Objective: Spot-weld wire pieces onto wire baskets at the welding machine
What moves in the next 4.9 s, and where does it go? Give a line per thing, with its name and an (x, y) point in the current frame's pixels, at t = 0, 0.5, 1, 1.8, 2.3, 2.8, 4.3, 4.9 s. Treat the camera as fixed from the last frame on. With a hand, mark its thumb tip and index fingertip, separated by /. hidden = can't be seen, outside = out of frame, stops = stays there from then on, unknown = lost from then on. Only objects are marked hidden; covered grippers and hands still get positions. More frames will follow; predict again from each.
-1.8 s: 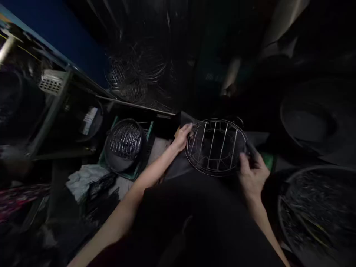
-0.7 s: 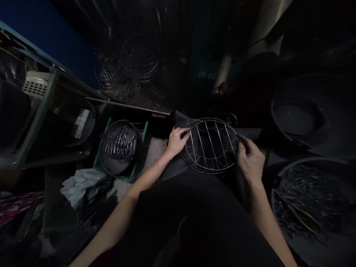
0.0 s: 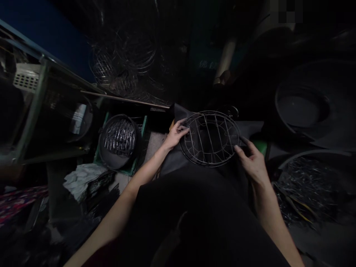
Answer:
round wire basket: (209, 139) (210, 138) (220, 135) (241, 134) (238, 137) (227, 135) (226, 104) (226, 100)
left hand: (189, 130)/(187, 119) (191, 130)/(190, 122) (188, 135)/(183, 122) (226, 138)/(237, 106) (227, 141)/(233, 102) (206, 133)/(230, 113) (200, 113)/(219, 95) (204, 106)/(219, 90)
right hand: (235, 147)/(239, 136) (235, 146)/(232, 146) (243, 148)/(236, 142) (304, 186)/(306, 187) (295, 180)/(305, 181) (312, 178)/(316, 177) (225, 112)/(227, 109) (225, 107)/(227, 104)

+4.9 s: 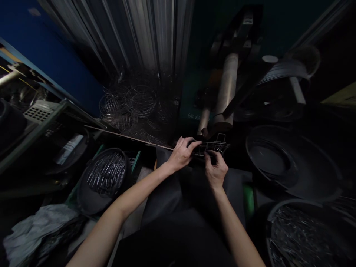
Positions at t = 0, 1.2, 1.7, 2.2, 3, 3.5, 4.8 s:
round wire basket: (206, 149) (203, 145) (197, 139) (198, 146) (206, 174) (206, 163) (206, 146)
small bent wire piece: hidden hidden hidden hidden (230, 205) (210, 165) (206, 149)
left hand: (191, 151)/(200, 142) (188, 146)/(198, 137) (190, 150)/(182, 132) (179, 151)/(180, 139) (186, 177)/(200, 160) (188, 166)/(201, 154) (189, 148)/(198, 139)
right hand: (206, 155)/(207, 152) (204, 150)/(206, 148) (264, 193)/(265, 191) (268, 224)/(283, 230) (235, 202)/(234, 202) (210, 169)/(212, 170) (204, 151)/(206, 150)

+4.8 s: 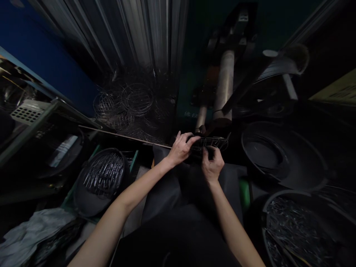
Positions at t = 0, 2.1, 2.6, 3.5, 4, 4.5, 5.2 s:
round wire basket: (206, 144) (203, 166) (204, 158) (196, 141) (202, 158) (204, 167) (206, 160)
left hand: (189, 146)/(198, 137) (186, 166)/(191, 149) (181, 161)/(186, 148) (183, 146)/(181, 134) (190, 160)/(189, 146) (187, 172)/(201, 157) (188, 161)/(203, 151)
right hand: (204, 149)/(206, 148) (271, 218)/(284, 224) (214, 167)/(213, 164) (204, 146)/(204, 145) (287, 213)/(292, 216) (275, 218)/(284, 226) (221, 171)/(220, 169)

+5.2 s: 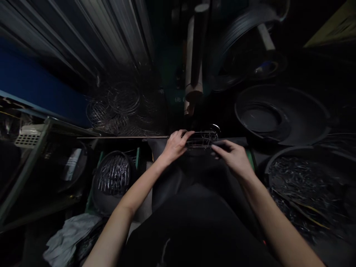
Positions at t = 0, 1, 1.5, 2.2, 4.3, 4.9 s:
round wire basket: (198, 140) (194, 128) (194, 125) (193, 124) (199, 146) (198, 143)
left hand: (182, 145)/(193, 132) (181, 136)/(184, 123) (181, 132)/(184, 120) (180, 130)/(184, 118) (188, 152)/(190, 136) (183, 149)/(190, 132)
right hand: (212, 146)/(213, 145) (193, 134)/(194, 132) (193, 130)/(194, 129) (192, 129)/(193, 127) (289, 177)/(299, 180) (210, 150)/(210, 144)

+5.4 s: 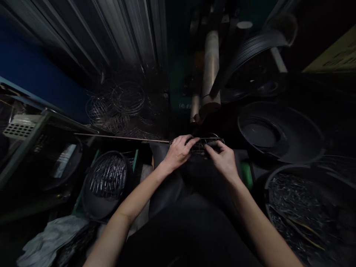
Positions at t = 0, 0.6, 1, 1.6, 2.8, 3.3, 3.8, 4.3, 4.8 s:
round wire basket: (201, 145) (198, 138) (198, 133) (198, 132) (200, 149) (203, 159) (202, 146) (199, 144) (198, 137)
small bent wire piece: hidden hidden hidden hidden hidden (230, 177) (227, 162) (201, 144) (202, 139)
left hand: (185, 151)/(197, 138) (185, 143)/(194, 132) (186, 138)/(194, 127) (185, 135)/(193, 125) (179, 157)/(183, 139) (186, 161)/(199, 147) (185, 151)/(196, 139) (185, 145)/(195, 137) (185, 140)/(194, 132)
right hand: (204, 145)/(206, 147) (200, 139)/(202, 140) (200, 135)/(202, 136) (199, 133)/(200, 134) unknown

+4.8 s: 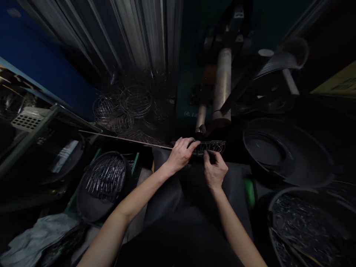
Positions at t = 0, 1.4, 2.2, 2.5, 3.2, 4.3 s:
round wire basket: (202, 148) (204, 140) (207, 164) (203, 164) (206, 158) (204, 145)
left hand: (188, 149)/(199, 142) (191, 143)/(198, 136) (194, 170)/(199, 153) (186, 169)/(185, 153) (198, 164)/(202, 149) (195, 151)/(199, 138)
right hand: (205, 153)/(206, 152) (204, 147)/(204, 145) (270, 224)/(279, 223) (278, 224)/(288, 231) (217, 164)/(217, 165) (206, 146)/(207, 146)

